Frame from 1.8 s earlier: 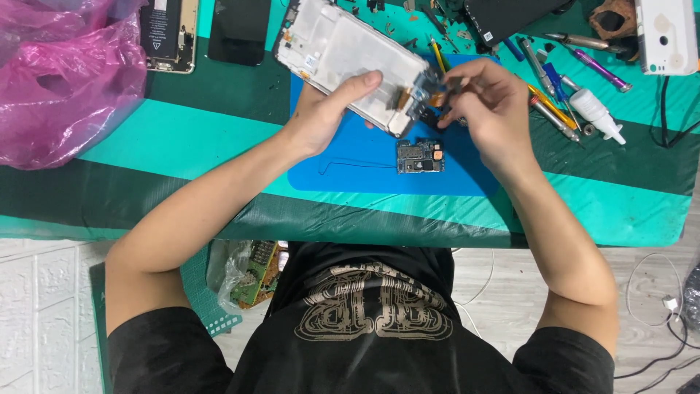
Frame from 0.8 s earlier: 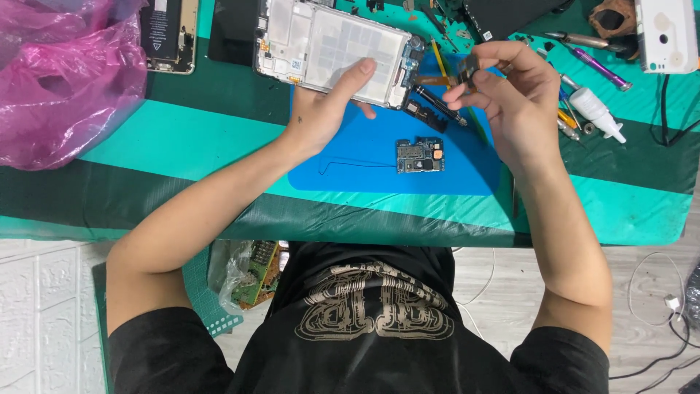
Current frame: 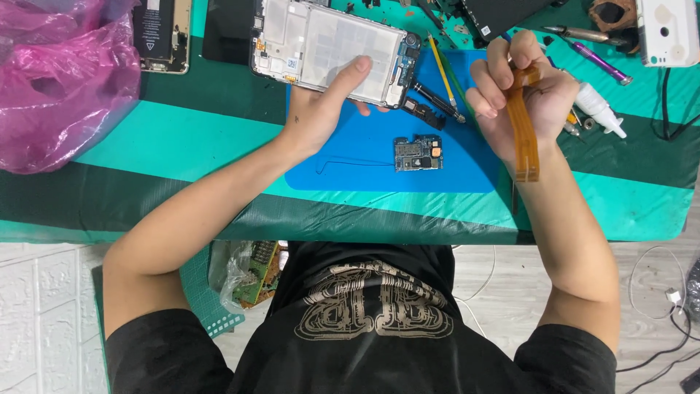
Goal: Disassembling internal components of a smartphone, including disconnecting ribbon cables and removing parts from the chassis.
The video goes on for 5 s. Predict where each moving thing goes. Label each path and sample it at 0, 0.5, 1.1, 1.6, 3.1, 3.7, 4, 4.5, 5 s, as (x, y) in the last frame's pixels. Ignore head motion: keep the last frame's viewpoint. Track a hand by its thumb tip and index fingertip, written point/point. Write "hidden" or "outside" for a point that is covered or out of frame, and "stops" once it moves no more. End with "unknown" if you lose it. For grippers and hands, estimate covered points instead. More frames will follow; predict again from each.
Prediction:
smartphone chassis with silver interior: (335, 50) (340, 50) (333, 48) (333, 49) (334, 51) (347, 61) (352, 67) (365, 96) (353, 81)
orange ribbon cable with connector board: (522, 120) (540, 120) (464, 80) (446, 89) (471, 141) (468, 163) (449, 167) (451, 173) (455, 167)
left hand: (365, 67)/(362, 51) (367, 69)/(365, 56) (364, 66)/(351, 26) (364, 63)/(359, 37) (365, 69)/(367, 59) (379, 84)/(375, 54) (387, 90)/(389, 89) (393, 113)/(401, 81) (386, 101)/(384, 100)
right hand: (515, 72)/(526, 73) (512, 74)/(524, 79) (492, 68)/(498, 64) (483, 80)/(495, 74) (491, 100)/(507, 106) (436, 96)/(439, 101) (417, 100)/(422, 92) (411, 103)/(422, 100) (422, 124)/(431, 123)

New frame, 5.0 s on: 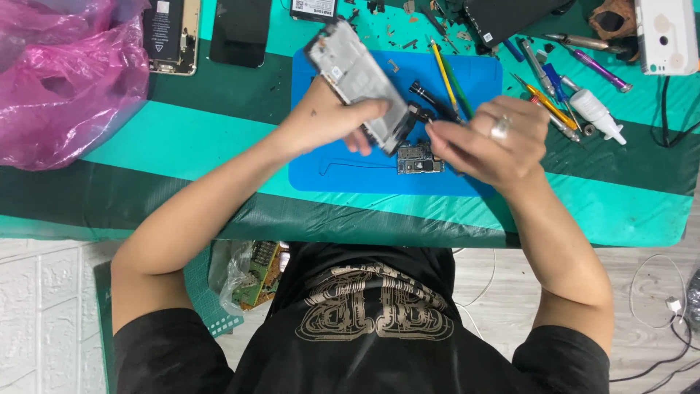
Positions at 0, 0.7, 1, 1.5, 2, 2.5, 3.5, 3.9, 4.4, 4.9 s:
smartphone chassis with silver interior: (360, 85) (328, 101) stops
orange ribbon cable with connector board: (458, 171) (465, 162) (464, 161) (464, 160) (464, 160) (440, 135) (427, 127) (428, 130) (431, 135) (433, 139)
left hand: (391, 105)/(388, 104) (356, 152)/(328, 194) (411, 134)/(422, 130) (417, 155)/(426, 148) (410, 131)/(418, 130) (409, 117)/(416, 114) (416, 135)/(420, 127) (419, 136)/(422, 128) (422, 145)/(429, 131) (426, 156)/(436, 130)
right hand: (426, 129)/(435, 128) (429, 130)/(441, 131) (425, 144)/(430, 146) (425, 155)/(422, 154) (436, 138)/(455, 117) (457, 94)/(447, 77) (422, 133)/(436, 133) (421, 132)/(433, 132) (425, 132)/(441, 135) (437, 133)/(449, 134)

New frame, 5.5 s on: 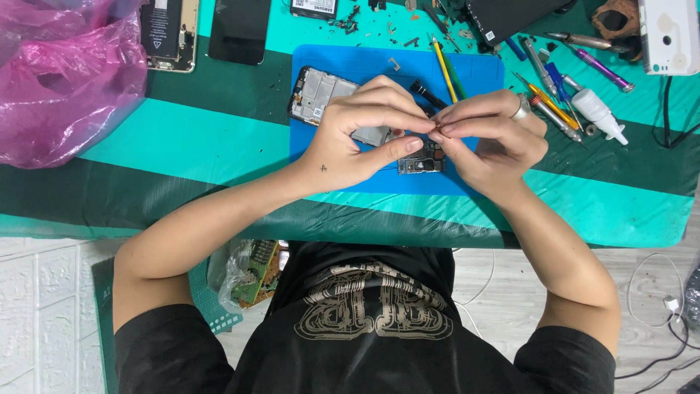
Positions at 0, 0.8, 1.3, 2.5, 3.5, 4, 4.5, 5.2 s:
orange ribbon cable with connector board: (431, 131) (420, 129) (434, 74) (409, 90) (388, 102) (391, 89) (418, 68) (417, 98)
left hand: (424, 145)/(433, 130) (409, 129)/(413, 120) (420, 122)/(407, 120) (414, 125)/(405, 78) (370, 71)/(377, 61) (384, 84)/(381, 43) (411, 128)/(411, 83) (411, 111)/(407, 89)
right hand: (431, 132)/(445, 130) (421, 136)/(426, 135) (434, 139)/(439, 137) (414, 160)/(409, 156) (408, 159)/(411, 158) (417, 158)/(410, 149) (425, 133)/(427, 130) (459, 98)/(466, 81)

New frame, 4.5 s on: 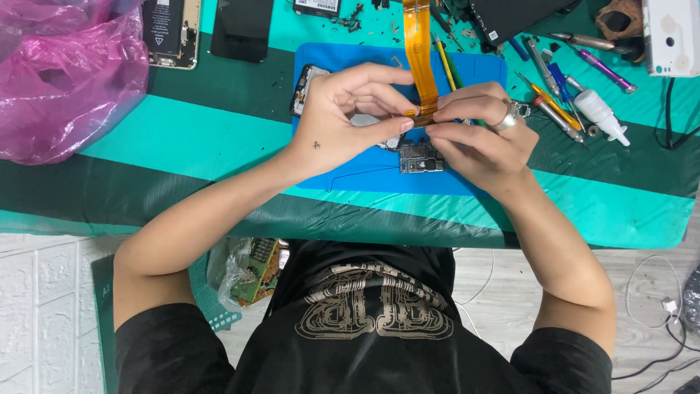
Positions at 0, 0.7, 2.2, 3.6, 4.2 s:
orange ribbon cable with connector board: (421, 66) (420, 96) (397, 84) (436, 72) (418, 69)
left hand: (413, 126)/(414, 81) (414, 109)/(410, 87) (387, 76)/(390, 81) (405, 103)/(408, 85) (408, 107)/(409, 103)
right hand: (428, 132)/(429, 128) (462, 97)/(469, 80) (439, 109)/(440, 94) (439, 116)/(440, 116) (429, 115)/(434, 95)

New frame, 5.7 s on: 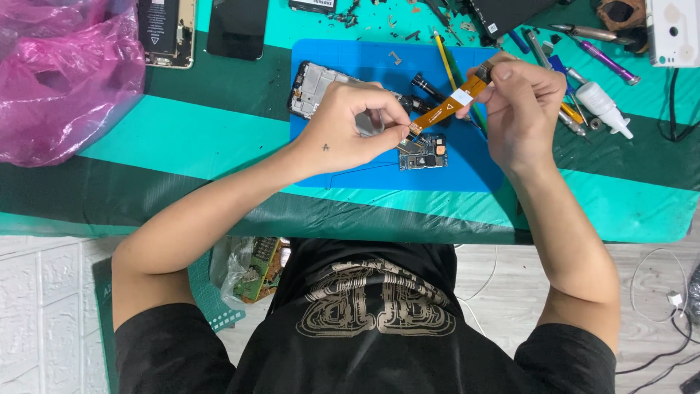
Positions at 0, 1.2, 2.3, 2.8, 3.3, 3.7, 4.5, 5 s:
orange ribbon cable with connector board: (448, 106) (472, 89) (450, 65) (448, 63) (441, 66) (439, 65) (431, 67) (434, 89)
left hand: (410, 128)/(411, 132) (414, 129)/(418, 99) (410, 115)/(406, 117) (408, 117)/(409, 100) (411, 118)/(408, 91) (410, 118)/(411, 93) (415, 124)/(412, 104) (413, 120)/(411, 73)
right hand: (499, 70)/(480, 89) (533, 52)/(514, 74) (415, 127)/(443, 79) (416, 117)/(448, 72) (420, 117)/(450, 56) (427, 115)/(451, 52) (420, 118)/(443, 57) (414, 122)/(438, 61)

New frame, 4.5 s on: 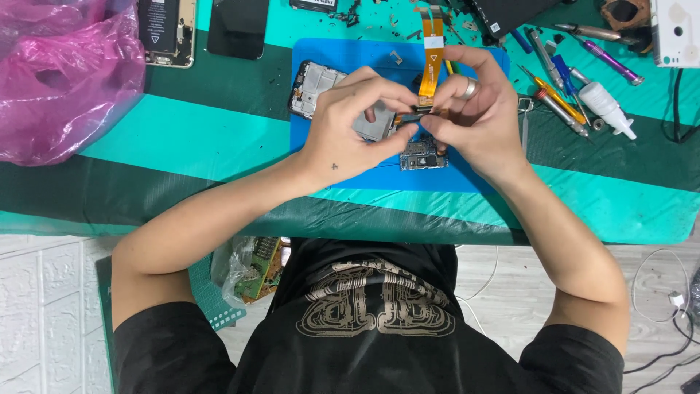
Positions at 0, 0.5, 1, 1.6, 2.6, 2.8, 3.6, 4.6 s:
orange ribbon cable with connector board: (432, 66) (435, 88) (431, 78) (426, 55) (418, 52) (422, 60) stops
left hand: (416, 123)/(413, 103) (414, 119)/(412, 72) (405, 111)/(405, 77) (390, 103)/(390, 75) (398, 99)/(400, 101) (397, 100)/(399, 101) (402, 101)/(403, 106) (413, 97)/(412, 90)
right hand: (421, 117)/(444, 56) (415, 121)/(439, 59) (410, 115)/(438, 54) (406, 112)/(415, 101) (412, 99)/(410, 98) (409, 105)/(408, 102) (411, 107)/(410, 104) (416, 99)/(418, 100)

